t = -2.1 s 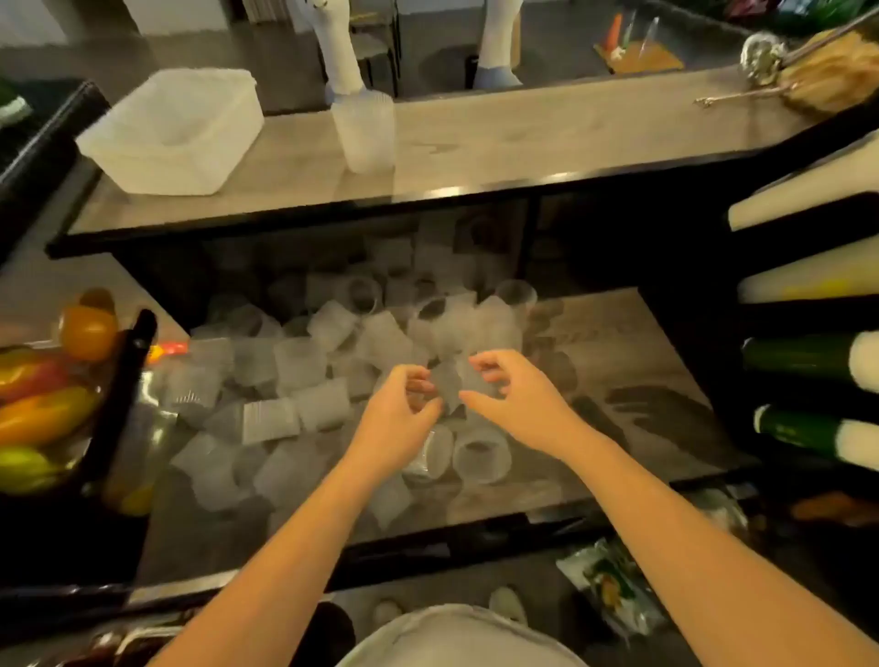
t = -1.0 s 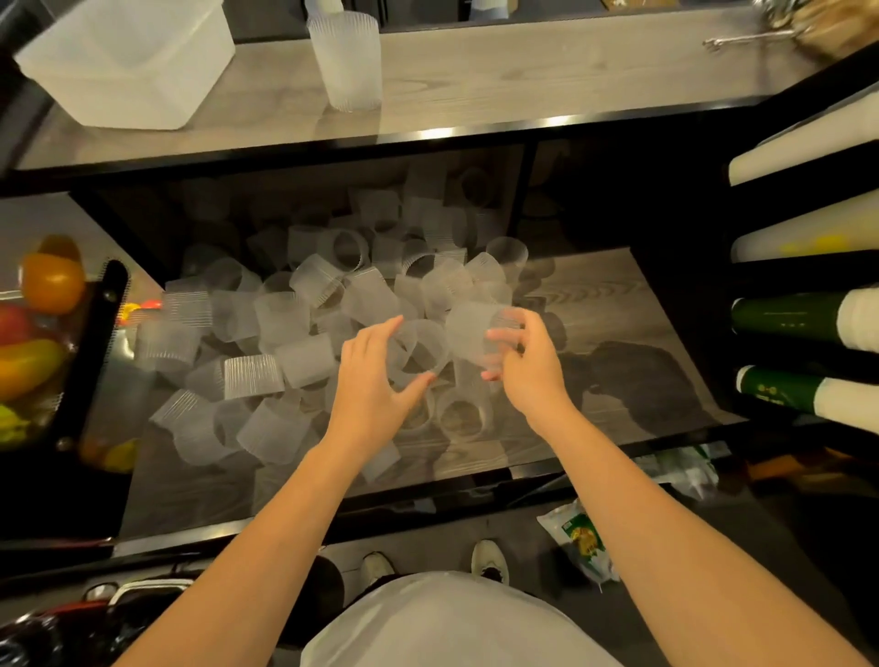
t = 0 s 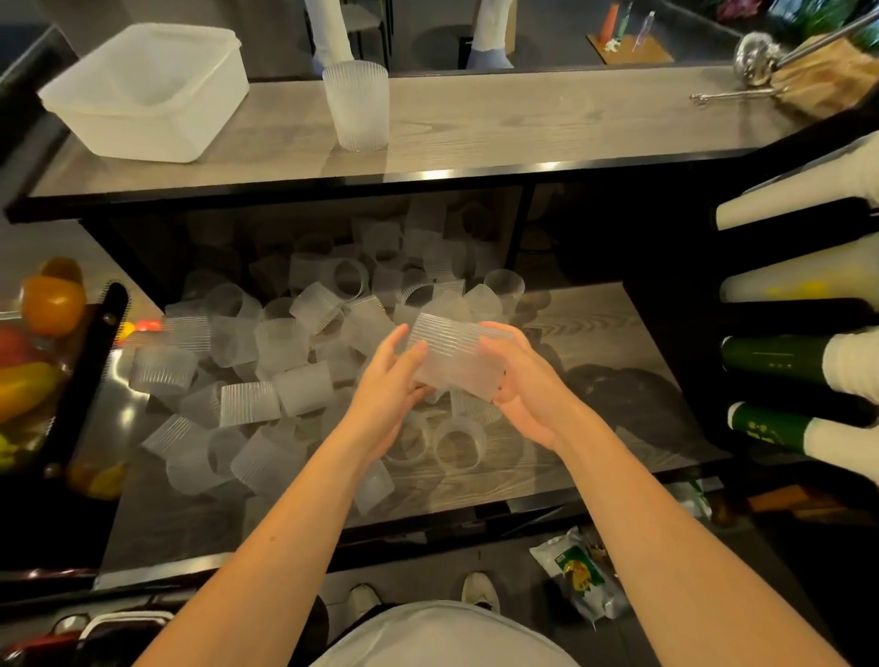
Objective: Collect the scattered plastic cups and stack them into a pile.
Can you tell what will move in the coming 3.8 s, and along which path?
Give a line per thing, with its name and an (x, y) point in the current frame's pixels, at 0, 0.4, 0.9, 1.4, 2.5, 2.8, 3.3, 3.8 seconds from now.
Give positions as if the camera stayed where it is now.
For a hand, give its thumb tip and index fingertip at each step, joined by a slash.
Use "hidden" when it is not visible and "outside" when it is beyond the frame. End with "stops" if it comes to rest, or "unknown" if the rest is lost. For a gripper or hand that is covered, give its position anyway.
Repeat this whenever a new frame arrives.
stack of translucent plastic cups: (467, 362) (492, 396) (536, 434) (534, 407) (452, 442) (458, 461) (478, 441) (484, 440)
translucent ribbed plastic cup: (459, 443) (459, 443) (459, 443) (522, 459) hidden hidden hidden hidden
translucent ribbed plastic cup: (372, 487) (372, 487) (372, 487) (372, 487) (365, 475) (415, 478) hidden hidden
left hand: (433, 348)/(416, 328) (488, 421)/(467, 377) (455, 493)/(478, 465) (503, 444)/(527, 451) (376, 466)/(376, 478) (425, 472)/(414, 471) (394, 438)/(415, 430) (442, 467)/(428, 453)
right hand: (477, 341)/(472, 328) (475, 423)/(479, 382) (522, 451)/(538, 415) (532, 433)/(519, 394) (442, 455)/(446, 416) (454, 477)/(440, 435) (479, 451)/(458, 418) (480, 461)/(473, 415)

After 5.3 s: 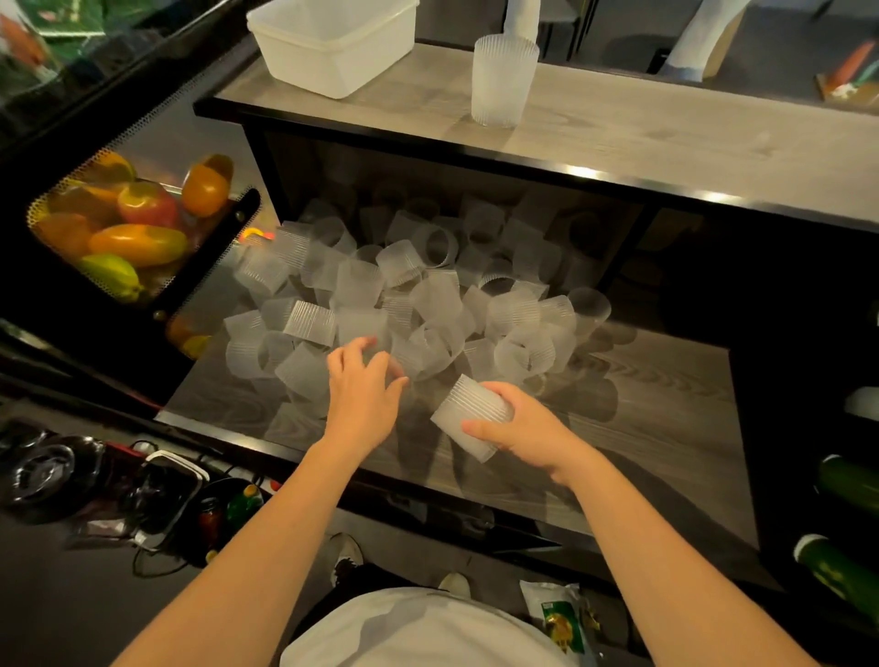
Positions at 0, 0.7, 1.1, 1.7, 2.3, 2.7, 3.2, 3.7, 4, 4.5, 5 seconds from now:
stack of translucent plastic cups: (471, 417) (454, 409) (419, 408) (412, 375) (389, 370) (372, 388) (366, 405) (378, 408) (379, 412) (339, 412) (321, 382)
translucent ribbed plastic cup: (378, 363) (415, 401) hidden hidden hidden hidden hidden hidden hidden hidden hidden
translucent ribbed plastic cup: (304, 370) (304, 370) (309, 377) (348, 366) hidden hidden hidden hidden hidden hidden hidden
left hand: (402, 380)/(396, 381) (425, 402)/(407, 338) (328, 372)/(312, 367) (310, 340)/(330, 338) (284, 330)/(310, 336) (270, 356)/(314, 359) (271, 375)/(318, 366) (326, 413)/(308, 388) (321, 419)/(311, 425) (289, 386)/(294, 364) (251, 342)/(219, 328)
right hand: (461, 422)/(472, 386) (448, 441)/(442, 377) (412, 433)/(419, 375) (395, 389)/(414, 345) (383, 385)/(390, 341) (361, 391)/(370, 368) (359, 420)/(363, 375) (366, 426)/(381, 375) (364, 428)/(389, 380) (334, 433)/(340, 371) (304, 399)/(327, 350)

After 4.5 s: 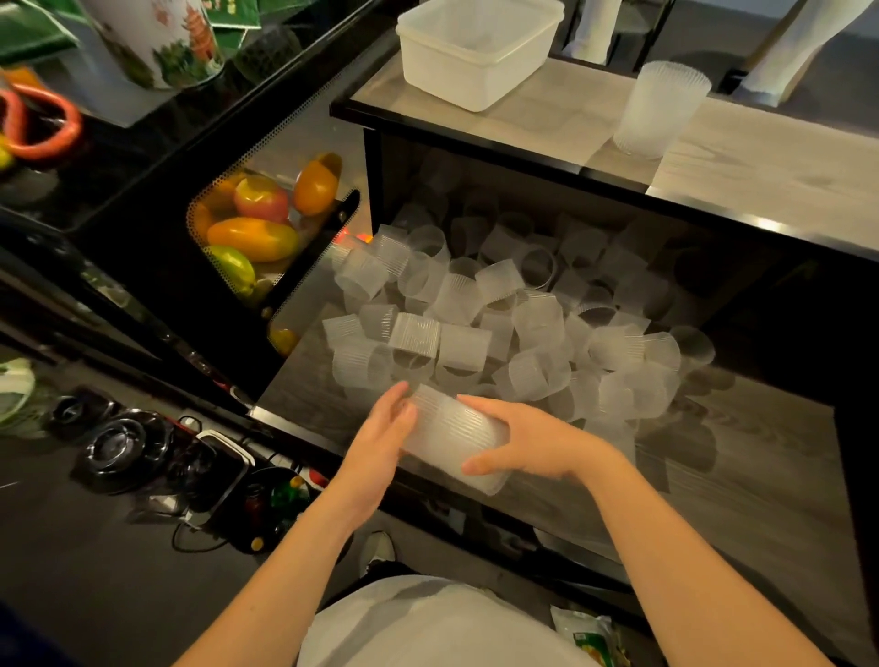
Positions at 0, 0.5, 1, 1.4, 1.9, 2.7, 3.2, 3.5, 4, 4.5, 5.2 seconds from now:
stack of translucent plastic cups: (460, 440) (442, 407) (399, 416) (422, 415) (463, 433) (528, 436) (531, 411) (545, 396) (491, 425) (482, 395) (483, 403)
translucent ribbed plastic cup: (360, 364) (347, 351) (374, 402) hidden hidden hidden hidden hidden hidden hidden hidden
translucent ribbed plastic cup: (411, 366) (411, 366) (411, 366) (363, 392) (450, 414) hidden hidden hidden hidden hidden hidden
translucent ribbed plastic cup: (464, 347) (464, 347) (464, 347) (464, 347) (464, 347) (464, 347) (491, 314) (481, 351) (466, 403) hidden hidden
translucent ribbed plastic cup: (415, 334) (415, 334) (415, 334) (415, 334) (415, 334) (415, 334) (415, 334) (415, 334) (415, 334) (415, 344) (415, 359)
left hand: (414, 408)/(410, 382) (362, 352)/(327, 332) (374, 378)/(387, 385) (360, 399)/(359, 402) (439, 407)/(443, 379) (502, 401)/(494, 368) (492, 321)/(478, 320) (490, 335)/(473, 294) (461, 351)/(469, 349) (450, 325)/(441, 340) (404, 356)/(406, 366)
right hand: (462, 465)/(457, 395) (431, 425)/(444, 371) (390, 437)/(395, 367) (408, 428)/(435, 395) (438, 454)/(467, 381) (505, 450)/(528, 384) (511, 420)/(537, 374) (520, 401)/(549, 360) (478, 462)/(489, 374) (462, 410)/(491, 362) (469, 421)/(497, 362)

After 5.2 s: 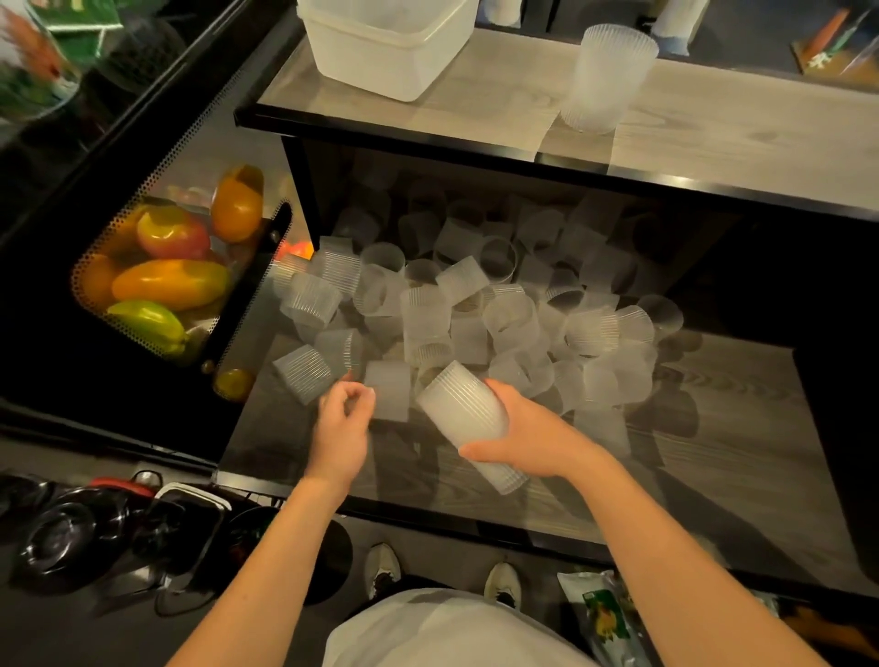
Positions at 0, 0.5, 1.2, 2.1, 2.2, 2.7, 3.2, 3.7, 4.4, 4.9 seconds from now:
stack of translucent plastic cups: (471, 426) (438, 430) (413, 425) (425, 415) (422, 408) (426, 403) (475, 409) (510, 432) (586, 453) (615, 478)
translucent ribbed plastic cup: (389, 391) (406, 411) hidden hidden hidden hidden hidden hidden hidden hidden
translucent ribbed plastic cup: (304, 373) (304, 373) (356, 378) hidden hidden hidden hidden hidden hidden hidden
translucent ribbed plastic cup: (341, 352) (341, 352) (341, 352) (392, 375) hidden hidden hidden hidden hidden hidden
translucent ribbed plastic cup: (310, 300) (310, 300) (310, 300) (310, 300) (310, 299) (372, 339) hidden hidden hidden hidden
translucent ribbed plastic cup: hidden hidden hidden hidden hidden hidden (392, 341) (479, 388) hidden hidden
translucent ribbed plastic cup: hidden hidden hidden hidden hidden hidden hidden hidden (528, 355) (588, 421)
left hand: (376, 392)/(381, 401) (386, 407)/(385, 369) (363, 393)/(344, 367) (390, 362)/(394, 334) (347, 314)/(314, 284) (361, 344)/(353, 335) (412, 358)/(374, 311) (494, 398)/(497, 360) (521, 357)/(509, 367) (570, 412)/(565, 401)
right hand: (461, 453)/(477, 377) (431, 466)/(426, 370) (408, 459)/(413, 368) (417, 453)/(426, 368) (416, 442)/(431, 358) (416, 435)/(434, 360) (473, 441)/(487, 359) (500, 469)/(508, 381) (567, 475)/(589, 414) (595, 504)/(611, 423)

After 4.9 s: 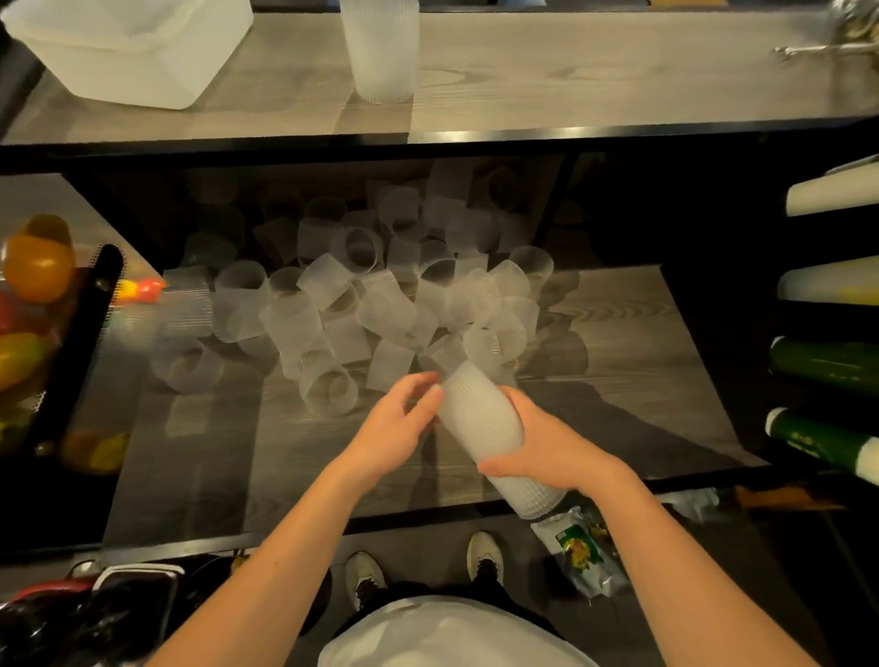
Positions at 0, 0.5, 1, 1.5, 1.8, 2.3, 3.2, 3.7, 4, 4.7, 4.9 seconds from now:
stack of translucent plastic cups: (494, 436) (590, 444) (576, 461) (574, 455) (604, 435) (636, 436) (599, 438) (576, 439) (568, 431) (560, 434) (558, 438)
translucent ribbed plastic cup: hidden (493, 401) (463, 421) (539, 421) hidden hidden hidden hidden hidden hidden hidden
translucent ribbed plastic cup: hidden hidden (488, 355) (488, 355) (501, 345) (550, 370) hidden hidden hidden hidden hidden
translucent ribbed plastic cup: hidden hidden hidden hidden hidden hidden (485, 355) (513, 372) hidden hidden hidden
translucent ribbed plastic cup: hidden hidden hidden hidden hidden hidden hidden (444, 365) (488, 360) hidden hidden
left hand: (436, 386)/(438, 375) (535, 442)/(497, 395) (480, 416)/(472, 417) (527, 428)/(515, 400) (538, 372)/(525, 329) (554, 355)/(553, 328) (492, 371)/(499, 343) (524, 369)/(490, 352) (499, 362)/(462, 337) (482, 385)/(458, 338) (437, 392)/(460, 344)
right hand: (477, 467)/(485, 384) (576, 469)/(590, 403) (575, 490)/(567, 423) (568, 489)/(563, 401) (593, 460)/(604, 402) (626, 462)/(633, 392) (590, 476)/(592, 401) (571, 479)/(567, 397) (559, 466)/(561, 385) (547, 470)/(555, 387) (545, 475)/(556, 391)

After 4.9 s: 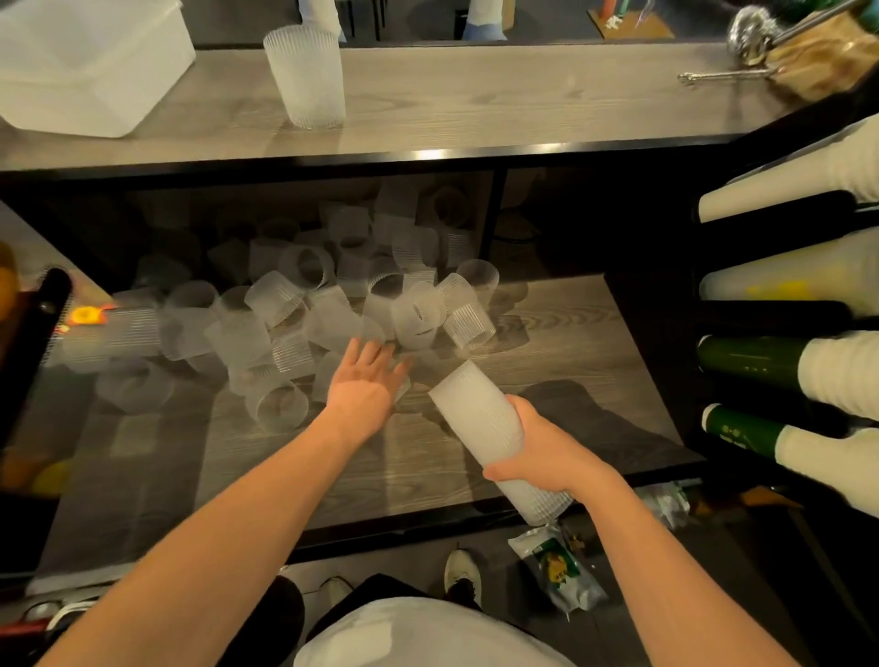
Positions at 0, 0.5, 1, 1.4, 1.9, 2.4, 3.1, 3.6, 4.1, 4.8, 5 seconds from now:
stack of translucent plastic cups: (496, 439) (465, 438) (403, 439) (391, 457) (427, 449) (406, 419) (351, 421) (357, 419) (335, 399) (324, 428) (331, 424)
translucent ribbed plastic cup: (277, 403) (276, 403) (274, 404) (295, 411) hidden hidden hidden hidden hidden hidden hidden
translucent ribbed plastic cup: (328, 377) (328, 377) (328, 377) (328, 377) (342, 380) (315, 432) hidden hidden hidden hidden hidden
translucent ribbed plastic cup: hidden hidden (237, 340) (237, 340) (237, 340) (237, 340) (237, 340) (198, 344) (225, 399) hidden hidden
left hand: (385, 400)/(407, 353) (401, 378)/(399, 355) (294, 441)/(284, 412) (259, 414)/(253, 390) (334, 385)/(326, 388) (325, 428)/(314, 380) (251, 329)/(234, 306) (218, 342)/(215, 341) (214, 411)/(214, 384) (206, 354)/(217, 346) (221, 363)/(179, 381)
right hand: (482, 474)/(497, 394) (454, 480)/(461, 392) (396, 482)/(404, 393) (382, 501)/(389, 412) (419, 492)/(429, 416) (399, 461)/(407, 385) (359, 466)/(351, 384) (355, 464)/(361, 384) (332, 445)/(345, 359) (333, 475)/(327, 388) (336, 469)/(342, 379)

